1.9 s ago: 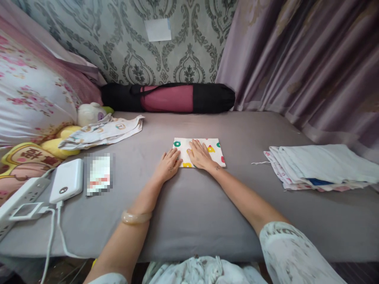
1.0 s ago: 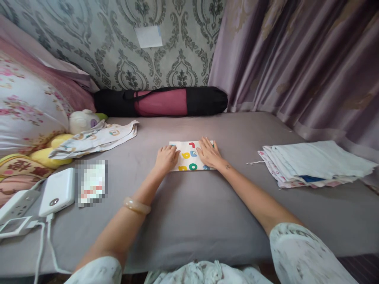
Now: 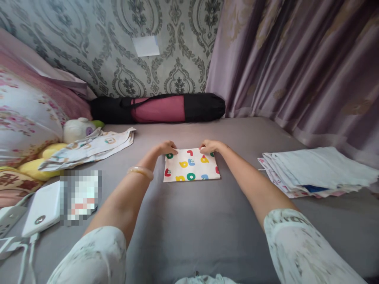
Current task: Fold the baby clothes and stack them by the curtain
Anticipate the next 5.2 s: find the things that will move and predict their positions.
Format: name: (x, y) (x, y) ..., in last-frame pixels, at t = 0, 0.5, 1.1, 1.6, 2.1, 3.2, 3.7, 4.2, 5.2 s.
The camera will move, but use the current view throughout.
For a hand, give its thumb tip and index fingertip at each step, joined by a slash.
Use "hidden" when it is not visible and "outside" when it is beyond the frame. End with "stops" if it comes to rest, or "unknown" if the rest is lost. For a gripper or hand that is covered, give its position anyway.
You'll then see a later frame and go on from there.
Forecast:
left hand: (177, 154)/(177, 152) (175, 143)/(176, 142) (171, 168)/(179, 167) (168, 174)/(179, 170) (189, 160)/(186, 153) (188, 155)/(183, 150) (188, 157)/(181, 150) (181, 161)/(176, 154) (169, 161)/(165, 164)
right hand: (202, 153)/(200, 151) (207, 143)/(205, 142) (211, 165)/(206, 167) (213, 171)/(204, 172) (192, 161)/(190, 152) (192, 156)/(193, 148) (194, 157)/(196, 149) (201, 159)/(205, 150) (212, 159)/(213, 160)

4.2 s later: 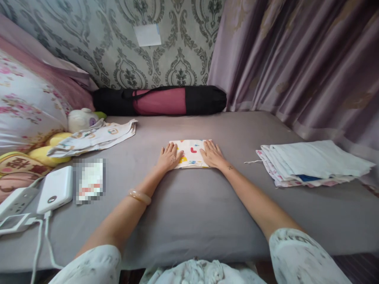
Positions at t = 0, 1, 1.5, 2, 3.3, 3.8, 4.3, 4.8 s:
cream baby garment with colorful letters: (192, 154) (191, 154) (190, 157) (215, 148) (334, 157) (328, 160) (332, 161) (340, 162)
left hand: (182, 152)/(177, 145) (170, 152)/(166, 154) unknown
right hand: (201, 150)/(205, 142) (211, 151)/(213, 152) (213, 152)/(212, 154) (236, 148)/(241, 150) (350, 151)/(349, 154) (343, 154)/(352, 148) (331, 151)/(329, 153) (319, 142)/(322, 138)

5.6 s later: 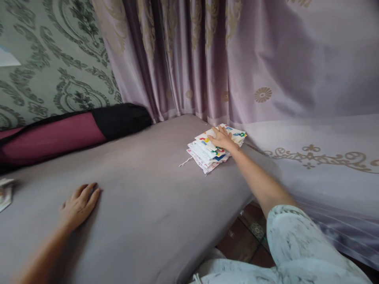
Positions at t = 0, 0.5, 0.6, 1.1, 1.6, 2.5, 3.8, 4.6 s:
white lion-print baby shirt: (5, 193) (5, 193) (5, 193) (5, 193) (5, 193) outside outside (25, 189)
left hand: (102, 190)/(101, 186) (95, 190)/(99, 181) (97, 190)/(101, 181) (97, 188)/(97, 182) (81, 194)/(87, 189) outside (97, 178)/(101, 185) (91, 186)/(92, 186)
right hand: (208, 136)/(212, 128) (204, 141)/(207, 134) (205, 141)/(207, 135) (155, 159)/(153, 153) (115, 184)/(118, 179) (115, 184)/(117, 180) (107, 185)/(101, 172) (127, 144)/(130, 143)

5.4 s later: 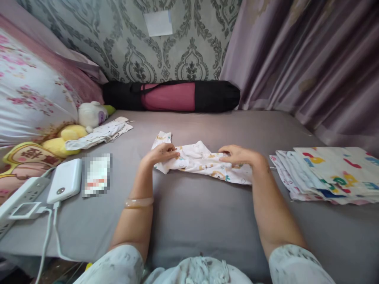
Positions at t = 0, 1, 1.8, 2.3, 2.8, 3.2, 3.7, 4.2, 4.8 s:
white lion-print baby shirt: (200, 161) (198, 160) (198, 167) (208, 108) (205, 111) (202, 119) (203, 125) (200, 178) (198, 175)
left hand: (180, 154)/(175, 156) (176, 151)/(172, 153) (136, 92)/(135, 96) (153, 70)/(146, 70) (165, 67)/(160, 78) (163, 61)/(161, 73) unknown
right hand: (220, 160)/(218, 157) (214, 149)/(213, 150) (281, 109)/(272, 108) (273, 66)/(265, 76) (261, 64)/(254, 71) (261, 68)/(255, 73) (267, 72)/(266, 84) (235, 126)/(239, 128) (217, 142)/(219, 142)

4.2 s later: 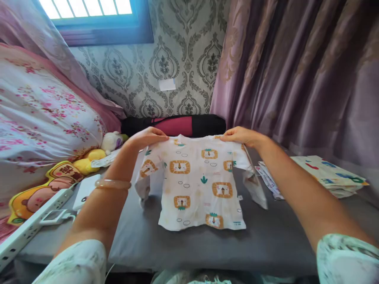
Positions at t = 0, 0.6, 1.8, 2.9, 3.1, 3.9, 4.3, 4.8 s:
white lion-print baby shirt: (198, 181) (198, 189) (196, 175) (195, 170) stops
left hand: (170, 140)/(167, 142) (175, 157)/(174, 158) (185, 148)/(184, 150) (213, 155)/(214, 153) (213, 155)/(213, 152) (217, 157)/(214, 152) stops
right hand: (218, 140)/(222, 143) (211, 158)/(213, 158) (203, 148)/(203, 149) (228, 175)/(226, 174) (235, 162)/(233, 164) unknown

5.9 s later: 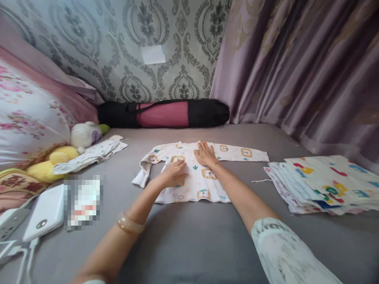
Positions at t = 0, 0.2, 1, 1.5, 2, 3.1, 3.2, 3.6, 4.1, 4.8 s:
left hand: (185, 174)/(188, 168) (176, 181)/(180, 173) (139, 176)/(136, 179) (132, 168)/(128, 170) (113, 153)/(110, 151) (155, 154)/(152, 149) (147, 155)/(144, 150) (131, 157)/(130, 152) (152, 158)/(150, 165) (165, 160)/(160, 160)
right hand: (195, 150)/(197, 144) (195, 150)/(198, 143) (167, 149)/(171, 144) stops

